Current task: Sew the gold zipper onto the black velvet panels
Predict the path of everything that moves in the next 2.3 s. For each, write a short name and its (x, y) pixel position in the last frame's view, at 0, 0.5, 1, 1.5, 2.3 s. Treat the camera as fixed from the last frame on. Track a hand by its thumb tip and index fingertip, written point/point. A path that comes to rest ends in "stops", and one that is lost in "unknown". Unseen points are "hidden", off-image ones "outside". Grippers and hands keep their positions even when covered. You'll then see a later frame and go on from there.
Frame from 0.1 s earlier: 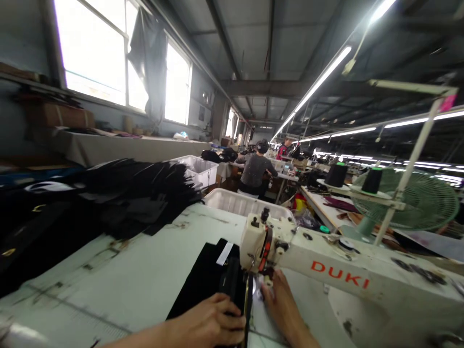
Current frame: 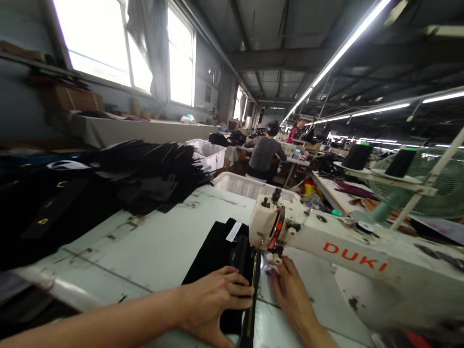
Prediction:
black velvet panel with white label: (220, 263) (220, 261) (223, 247) (225, 244) (226, 240)
gold zipper on black tape: (253, 290) (252, 292) (251, 279) (252, 277) (252, 270)
left hand: outside/(259, 318) outside/(255, 307) (235, 328)/(256, 282) (239, 315)/(255, 281) (242, 304)/(258, 269)
right hand: (274, 274)/(268, 264) (270, 293)/(251, 274) (271, 294)/(252, 273) (270, 296)/(252, 282) (267, 293)/(254, 272)

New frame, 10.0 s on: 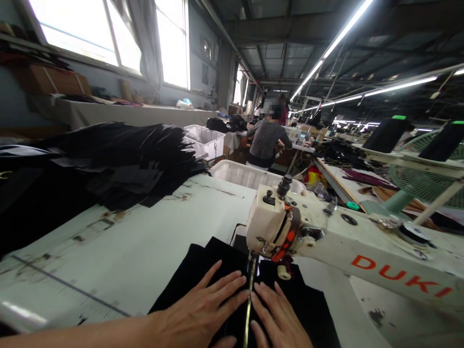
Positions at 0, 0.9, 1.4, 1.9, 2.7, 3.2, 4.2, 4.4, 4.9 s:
black velvet panel with white label: (297, 307) (298, 306) (298, 304) (298, 303) (298, 297) (298, 294) outside outside outside
gold zipper on black tape: (249, 302) (250, 300) (249, 299) (249, 298) (252, 295) (252, 295) (260, 324) (258, 317) (253, 312)
plain black velvet panel: (202, 290) (202, 286) (202, 285) (202, 285) (208, 277) (208, 277) (197, 309) (195, 306) (195, 304)
left hand: (228, 341)/(258, 295) (227, 342)/(258, 294) (225, 344)/(258, 295) (220, 346)/(254, 297) (229, 319)/(257, 275) (230, 318)/(256, 274) (203, 338)/(219, 339) (186, 342)/(230, 339) outside
right hand: (256, 318)/(250, 295) (255, 317)/(249, 297) (256, 317)/(249, 295) (256, 316)/(249, 294) (264, 296)/(254, 275) (264, 297)/(254, 274) outside/(269, 346) outside/(259, 342) outside

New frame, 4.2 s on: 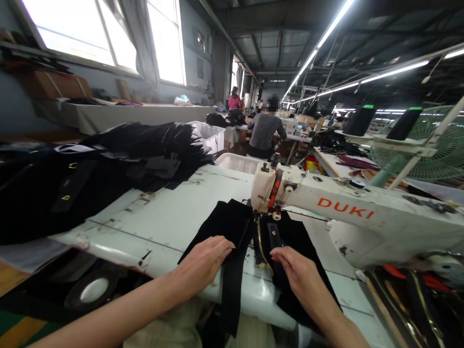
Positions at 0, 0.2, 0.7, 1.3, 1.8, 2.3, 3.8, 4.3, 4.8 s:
gold zipper on black tape: (261, 246) (259, 244) (256, 243) (255, 244) (257, 245) (256, 246) hidden (253, 228) (255, 222)
plain black velvet panel: (221, 237) (220, 235) (219, 238) (217, 239) (219, 243) (219, 242) hidden (225, 222) (229, 215)
left hand: (227, 249)/(236, 252) (217, 252)/(243, 250) (230, 267)/(230, 277) (228, 269)/(242, 257) (237, 279)/(249, 272) (237, 275)/(251, 273) unknown
right hand: (278, 258)/(267, 257) (267, 266)/(261, 256) (268, 276)/(252, 271) (263, 269)/(255, 271) (256, 275)/(252, 264) (258, 284)/(251, 273) unknown

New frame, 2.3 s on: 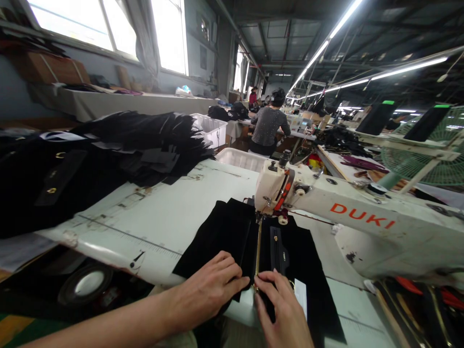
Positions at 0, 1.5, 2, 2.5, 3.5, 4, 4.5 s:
black velvet panel with white label: (296, 271) hidden hidden hidden (294, 235) stops
gold zipper on black tape: (258, 251) hidden (256, 232) (259, 224) stops
plain black velvet panel: (219, 246) hidden (226, 224) (231, 216) (233, 209) stops

